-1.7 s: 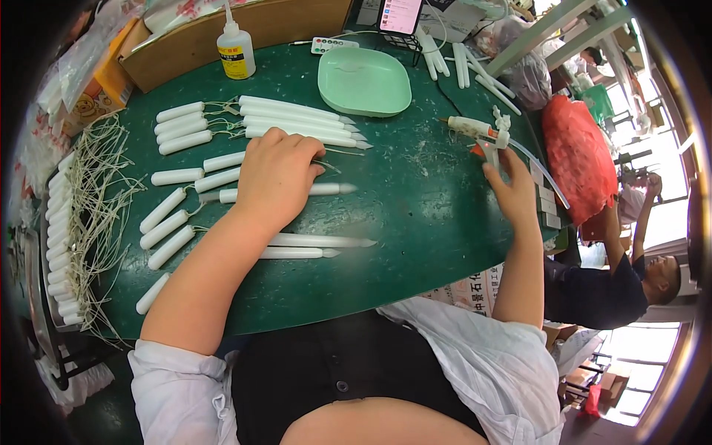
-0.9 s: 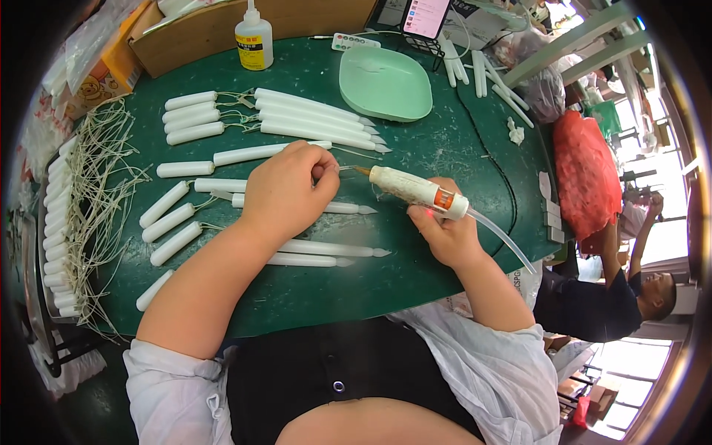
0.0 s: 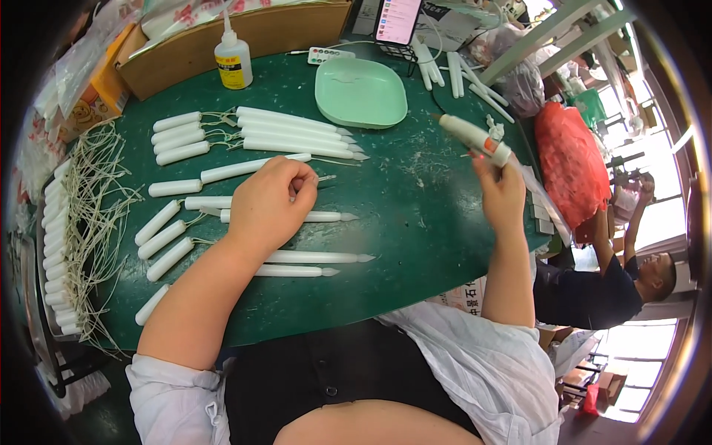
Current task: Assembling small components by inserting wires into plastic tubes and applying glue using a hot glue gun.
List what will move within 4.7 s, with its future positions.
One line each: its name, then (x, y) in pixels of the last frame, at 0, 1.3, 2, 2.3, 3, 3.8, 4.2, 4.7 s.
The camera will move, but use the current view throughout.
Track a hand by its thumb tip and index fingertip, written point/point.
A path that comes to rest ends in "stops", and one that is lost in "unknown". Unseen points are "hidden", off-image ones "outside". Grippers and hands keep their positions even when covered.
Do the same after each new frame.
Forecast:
white two-piece wired LED candle: (214, 202) (199, 207) (208, 200) (211, 199) (213, 196) (258, 188) (237, 201) (228, 199)
translucent plastic flame tip: hidden (348, 114) (335, 171) (327, 180) (333, 176) (340, 179) stops
left hand: (311, 185)/(308, 181) (309, 186)/(308, 183) (307, 180)/(305, 175) (308, 184)/(309, 180) (285, 185)/(292, 171) (236, 187)/(246, 172) (186, 204)/(207, 188) (302, 187)/(300, 178)
right hand: (472, 162)/(478, 147) (349, 120)/(347, 103) (339, 173)/(332, 164) (336, 181)/(331, 175) (343, 178)/(342, 175) (347, 182)/(349, 178) (343, 185)/(344, 180) (343, 185)/(343, 176)

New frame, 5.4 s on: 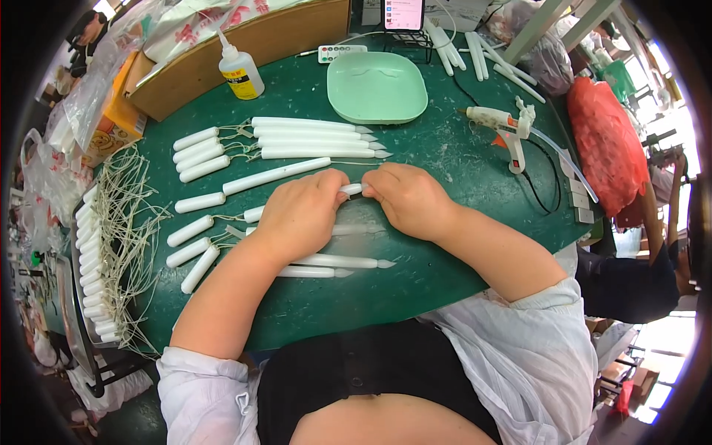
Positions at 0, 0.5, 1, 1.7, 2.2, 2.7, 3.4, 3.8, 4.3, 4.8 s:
white hot glue gun: (501, 122) (501, 122) (496, 121) (445, 183) (438, 183) (496, 115) stops
translucent plastic flame tip: (366, 187) (368, 202) (370, 219) stops
left hand: (342, 197)/(338, 187) (334, 175)/(320, 173) (361, 184)/(350, 179) (351, 181)/(347, 177) (352, 180)/(349, 177) (358, 182)/(346, 175) (356, 195)/(352, 189) (346, 190)/(343, 184) (349, 188)/(346, 185) (351, 188)/(348, 186)
right hand: (371, 194)/(368, 185) (488, 181)/(499, 166) (496, 144)/(504, 134) (435, 203)/(434, 186) (435, 202)/(437, 182) (494, 127)/(497, 124) (386, 75)/(384, 74) (389, 87)/(383, 76) (395, 75)/(388, 66) (392, 76)/(398, 75)

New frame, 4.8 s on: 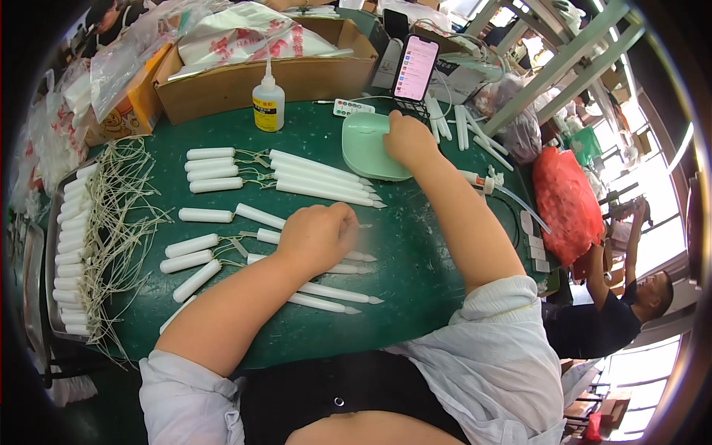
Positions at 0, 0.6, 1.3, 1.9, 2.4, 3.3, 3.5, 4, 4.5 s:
white two-piece wired LED candle: (256, 215) (256, 215) (265, 214) (266, 214) (269, 214) (281, 214) (282, 214) (281, 223) (274, 229)
translucent plastic flame tip: hidden (385, 193) (374, 226) (368, 227) (371, 228) stops
left hand: (349, 228)/(346, 227) (348, 230)/(344, 226) (348, 232)/(346, 227) (354, 227)/(352, 226) (355, 221)/(353, 218) (343, 228)/(346, 214) (344, 230)/(347, 219) (346, 235)/(347, 230) (345, 223)/(349, 203)
right hand: (391, 136)/(395, 136) (387, 191)/(389, 181) (376, 230)/(373, 221) (372, 227)/(367, 229) (371, 230)/(368, 227) (370, 236)/(382, 231) (371, 237)/(381, 233) (369, 245)/(374, 238) (378, 233)/(384, 219)

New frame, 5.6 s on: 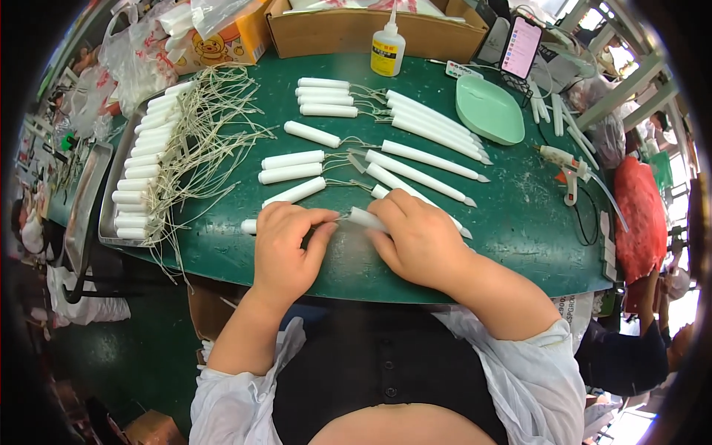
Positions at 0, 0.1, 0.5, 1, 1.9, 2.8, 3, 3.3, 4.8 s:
white two-piece wired LED candle: (362, 217) (362, 216) (366, 223) (366, 228) (371, 221) (371, 228) (381, 218) (384, 204) (382, 242)
left hand: (330, 227)/(329, 220) (332, 233)/(331, 226) (344, 240)/(345, 218) (343, 235)/(345, 223) (316, 234)/(321, 214) (342, 240)/(357, 219) (343, 229)/(357, 204) (347, 210)/(361, 196) (327, 194)/(323, 174)
right hand: (376, 236)/(375, 212) (379, 235)/(375, 212) (383, 236)/(372, 210) (378, 239)/(382, 222) (382, 234)/(381, 215) (386, 228)/(372, 218) (392, 232)/(389, 206) (395, 215)/(391, 198) (391, 200)/(392, 180)

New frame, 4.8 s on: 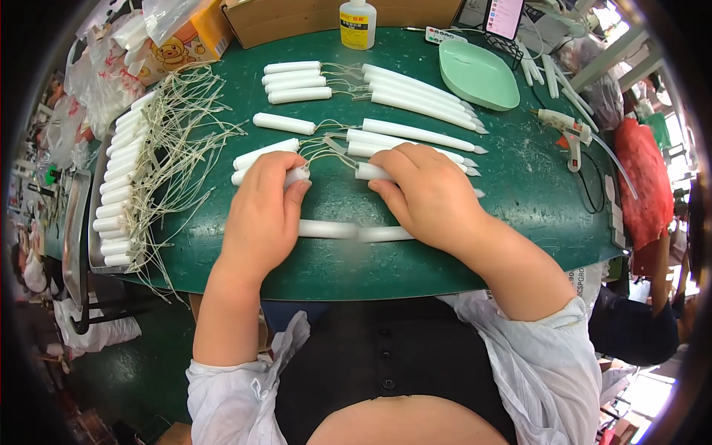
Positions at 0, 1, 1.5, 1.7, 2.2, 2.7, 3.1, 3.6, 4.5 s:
white two-piece wired LED candle: (369, 171) (360, 199) (366, 184) (364, 183) (355, 198) (361, 207) stops
left hand: (307, 188)/(298, 167) (336, 217)/(341, 202) (340, 217)/(341, 194) (328, 200)/(324, 173) (324, 202)/(333, 190) (305, 161)/(301, 146) (325, 158)/(317, 134) (327, 175)/(323, 165) (336, 179)/(328, 149)
right hand: (378, 186)/(377, 163) (373, 213)/(376, 184) (377, 195)/(373, 176) (378, 193)/(378, 174) (370, 198)/(369, 182) (374, 166)/(377, 148) (385, 171)/(384, 141) (389, 166)/(380, 141) (377, 181)/(372, 157)

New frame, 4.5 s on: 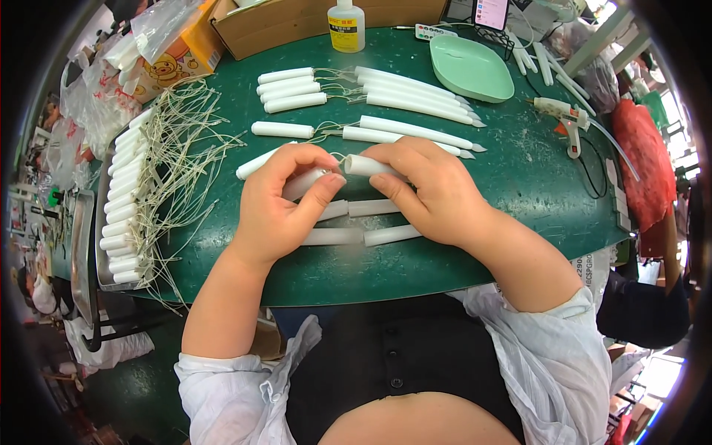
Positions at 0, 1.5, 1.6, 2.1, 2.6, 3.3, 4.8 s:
white two-piece wired LED candle: (360, 166) (345, 171) (346, 176) (352, 184) stops
white two-piece wired LED candle: (358, 133) (358, 133) (358, 133) (356, 134) (352, 146) (345, 169) (349, 161)
left hand: (337, 184)/(327, 155) (326, 181)/(332, 164) (327, 185)/(334, 169) (293, 156)/(288, 146) (304, 155)/(295, 123) (324, 184)/(321, 165) (336, 165)/(336, 140)
right hand: (377, 182)/(370, 159) (365, 181)/(358, 155) (365, 187)/(361, 164) (374, 145)/(372, 132) (385, 153)/(371, 137) (374, 172)/(364, 152) (361, 167)/(357, 151)

